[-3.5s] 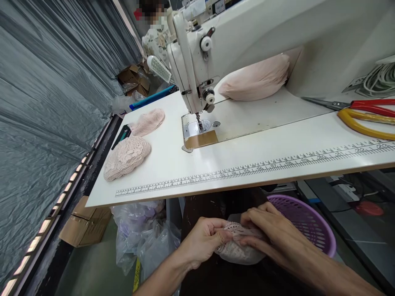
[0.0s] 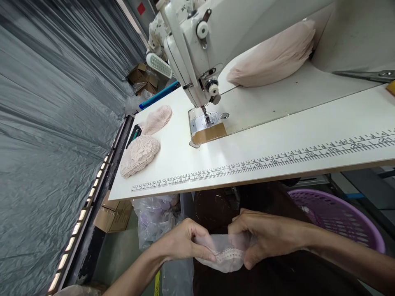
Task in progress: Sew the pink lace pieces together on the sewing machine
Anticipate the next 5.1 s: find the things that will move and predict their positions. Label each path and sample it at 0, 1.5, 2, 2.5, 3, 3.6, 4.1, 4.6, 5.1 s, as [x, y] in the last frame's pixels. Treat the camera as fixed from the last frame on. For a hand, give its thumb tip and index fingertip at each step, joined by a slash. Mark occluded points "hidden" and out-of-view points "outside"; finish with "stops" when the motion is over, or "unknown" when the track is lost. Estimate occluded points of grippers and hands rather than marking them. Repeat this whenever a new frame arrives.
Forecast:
pink lace piece with mesh lining: [226, 253] [232, 249] [233, 247] [236, 251] [238, 255] [241, 256] [240, 255] [243, 254] [245, 253]
left hand: [221, 266]/[217, 258] [226, 266]/[220, 250] [226, 254]/[222, 252] [233, 265]/[229, 258] [241, 266]/[233, 263] [238, 264]/[230, 262] [239, 263]/[223, 262] [233, 258]/[228, 256] [240, 266]/[233, 253]
right hand: [250, 266]/[245, 258] [241, 255]/[255, 252] [244, 256]/[260, 257] [248, 262]/[263, 262] [253, 266]/[264, 263] [263, 263]/[261, 266] [260, 269]/[258, 265] [251, 264]/[265, 265] [253, 257]/[267, 263]

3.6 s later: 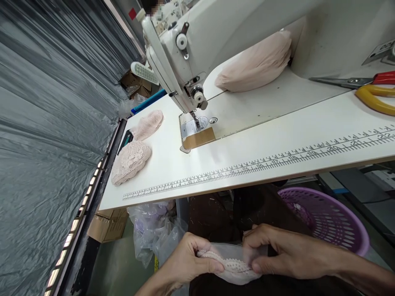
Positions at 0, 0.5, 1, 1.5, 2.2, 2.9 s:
pink lace piece with mesh lining: [232, 263] [230, 262] [238, 261] [242, 260] [242, 258] [243, 261]
left hand: [229, 272]/[221, 270] [229, 271]/[215, 270] [223, 266]/[219, 264] [230, 275]/[224, 260] [230, 268]/[222, 261] [233, 266]/[233, 263]
right hand: [253, 270]/[251, 272] [249, 276]/[248, 271] [241, 271]/[255, 272] [243, 264]/[257, 269] [243, 265]/[260, 267] [244, 272]/[264, 280]

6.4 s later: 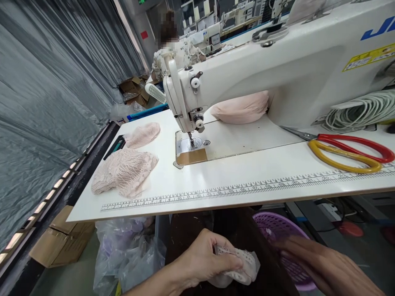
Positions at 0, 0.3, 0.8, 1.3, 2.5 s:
left hand: [248, 264]/[239, 267] [254, 267]/[241, 271] [250, 271]/[240, 273] [233, 243]/[234, 255] [236, 253]/[231, 254]
right hand: [287, 257]/[275, 251] [248, 260]/[245, 275] [289, 251]/[282, 246] [242, 267]/[259, 273] [234, 267]/[250, 270]

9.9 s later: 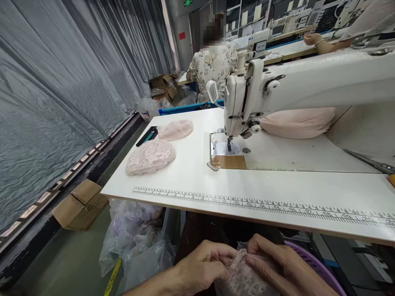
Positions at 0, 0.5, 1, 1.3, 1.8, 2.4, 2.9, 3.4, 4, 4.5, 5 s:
pink lace piece with mesh lining: [242, 276] [241, 274] [244, 279] [239, 282] [240, 276] [240, 266] [237, 278] [236, 282] [211, 257] [217, 249] [230, 277]
left hand: [231, 280]/[254, 276] [253, 269]/[242, 276] [240, 284]/[241, 279] [235, 280]/[234, 278] [239, 277]/[233, 275] [239, 282]/[230, 270] [229, 288]/[222, 279] outside/[232, 294] [227, 249]/[213, 253] [207, 247]/[202, 242] [226, 270]/[223, 273]

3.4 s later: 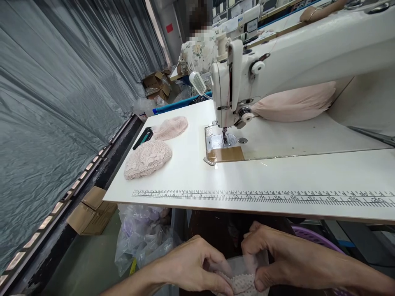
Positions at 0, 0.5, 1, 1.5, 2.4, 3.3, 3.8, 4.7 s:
pink lace piece with mesh lining: [239, 278] [213, 254] [219, 246] [232, 274] [238, 276] [243, 279] [239, 281] [243, 283]
left hand: outside/[236, 290] [228, 246]/[215, 250] [207, 245]/[203, 240] [227, 268]/[225, 270] [231, 287]/[230, 278] [236, 292]/[237, 283] [232, 280]/[233, 282] [236, 287]/[238, 281]
right hand: [257, 289]/[254, 284] [226, 275]/[220, 244] [227, 249]/[227, 259] [237, 260]/[246, 281] [247, 270]/[258, 279] [253, 267]/[266, 281] unknown

